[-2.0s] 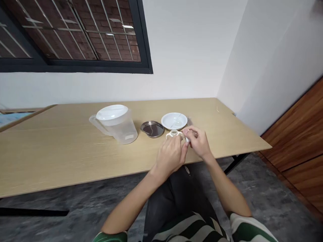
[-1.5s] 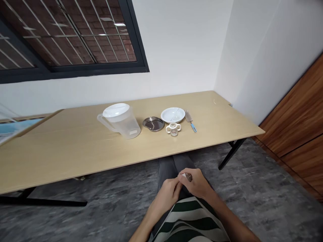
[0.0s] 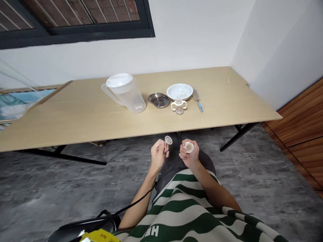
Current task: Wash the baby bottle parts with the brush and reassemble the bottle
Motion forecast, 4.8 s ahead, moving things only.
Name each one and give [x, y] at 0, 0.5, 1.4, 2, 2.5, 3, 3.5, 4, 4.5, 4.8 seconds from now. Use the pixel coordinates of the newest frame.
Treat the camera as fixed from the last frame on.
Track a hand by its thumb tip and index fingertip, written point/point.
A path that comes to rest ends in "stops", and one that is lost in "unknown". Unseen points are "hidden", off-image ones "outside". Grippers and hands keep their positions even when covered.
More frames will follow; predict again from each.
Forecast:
white screw ring: [189, 147] [196, 146] [203, 109] [193, 119] [211, 119] [197, 93] [187, 91] [184, 92] stops
clear silicone nipple: [168, 141] [166, 85] [180, 91] stops
small translucent valve disc: [189, 147] [196, 147] [203, 110] [193, 120] [163, 94] [174, 94] [173, 98] stops
left hand: [163, 141]/[164, 150] [165, 88]/[166, 93] [196, 104]/[199, 99] [186, 117]/[190, 119] [163, 94]/[161, 95] [176, 94]/[173, 93] [164, 92]/[163, 96] [164, 99]/[162, 104] [172, 108]/[171, 104] [173, 109]/[173, 105]
right hand: [188, 141]/[185, 146] [195, 138]/[193, 145] [203, 102]/[200, 109] [190, 108]/[189, 118] [212, 110]/[205, 117] [199, 87]/[196, 91] [184, 91]/[185, 89] [202, 82]/[201, 87] [201, 91]/[203, 96] [199, 93]/[202, 97]

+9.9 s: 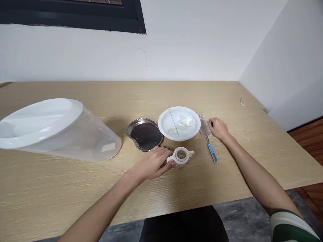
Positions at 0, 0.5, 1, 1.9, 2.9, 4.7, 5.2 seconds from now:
clear pitcher with white lid: [59, 130] [59, 130] [59, 130] [59, 130] [59, 130] [171, 104] [176, 106]

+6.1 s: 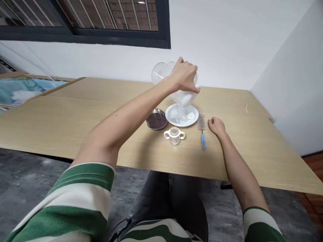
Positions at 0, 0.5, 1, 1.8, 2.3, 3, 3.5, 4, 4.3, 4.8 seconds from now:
clear dome bottle cap: [183, 118] [183, 118] [183, 118] [183, 118] [183, 118] [183, 118] [183, 118] [183, 118] [181, 116] [174, 108]
clear pitcher with white lid: [176, 86] [154, 103] [166, 109] [124, 104] [96, 118] [95, 112] stops
bottle brush with blue handle: [202, 131] [202, 131] [202, 131] [202, 131] [202, 131] [202, 131] [202, 131] [202, 131] [202, 131] [214, 115]
left hand: [199, 89]/[196, 80] [163, 104]/[153, 87] [179, 126]/[174, 107] [94, 89]/[87, 95] [52, 103]/[60, 111] [19, 112]/[39, 118] [101, 116]/[97, 112] [179, 120]/[172, 115] [179, 121]/[183, 114] [177, 111]/[173, 105]
right hand: [209, 120]/[210, 124] [209, 121]/[210, 124] [209, 120]/[210, 124] [209, 121]/[210, 125] [208, 122]/[211, 126] [209, 121]/[209, 124] [208, 120]/[209, 124] [197, 132]/[208, 139] [196, 138]/[205, 142] [210, 119]/[211, 124]

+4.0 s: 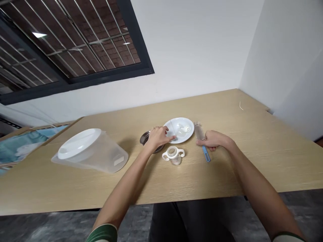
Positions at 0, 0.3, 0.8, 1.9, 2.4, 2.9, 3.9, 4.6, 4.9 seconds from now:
clear dome bottle cap: [180, 131] [178, 131] [167, 127] [152, 133] [155, 133] [155, 134] [155, 134] [150, 133] [148, 131]
bottle brush with blue handle: [202, 143] [202, 141] [209, 122] [177, 136] [183, 126] [187, 122] [187, 124] [184, 131] [186, 126]
left hand: [176, 137]/[169, 133] [177, 137]/[180, 128] [171, 129]/[166, 124] [158, 138]/[143, 132] [158, 139]/[144, 132] [159, 140]/[151, 133] [157, 138]/[153, 132] [148, 135]/[153, 132] [142, 132]/[153, 133]
right hand: [197, 145]/[210, 149] [199, 151]/[208, 153] [207, 127]/[209, 132] [188, 141]/[183, 138] [192, 135]/[189, 131] [194, 133]/[191, 128] [194, 134]/[192, 130] [192, 138]/[189, 134] [192, 137]/[189, 132]

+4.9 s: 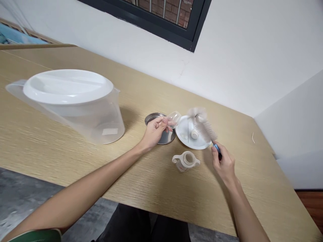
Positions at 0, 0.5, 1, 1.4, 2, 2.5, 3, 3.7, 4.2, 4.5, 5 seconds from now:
clear dome bottle cap: [174, 120] [175, 119] [175, 119] [176, 119] [175, 122] [175, 124] [183, 134] [179, 130] [174, 122] stops
bottle brush with blue handle: [209, 134] [204, 136] [202, 135] [202, 135] [202, 135] [202, 135] [200, 137] [205, 137] [203, 137] stops
left hand: [168, 119]/[173, 123] [167, 118]/[173, 124] [167, 119]/[173, 123] [168, 119]/[174, 119] [175, 130]/[168, 116] [177, 133]/[170, 117] [183, 145]/[177, 126] [180, 136]/[169, 118] [176, 129]/[165, 116] [176, 127]/[165, 116] [176, 129]/[167, 118]

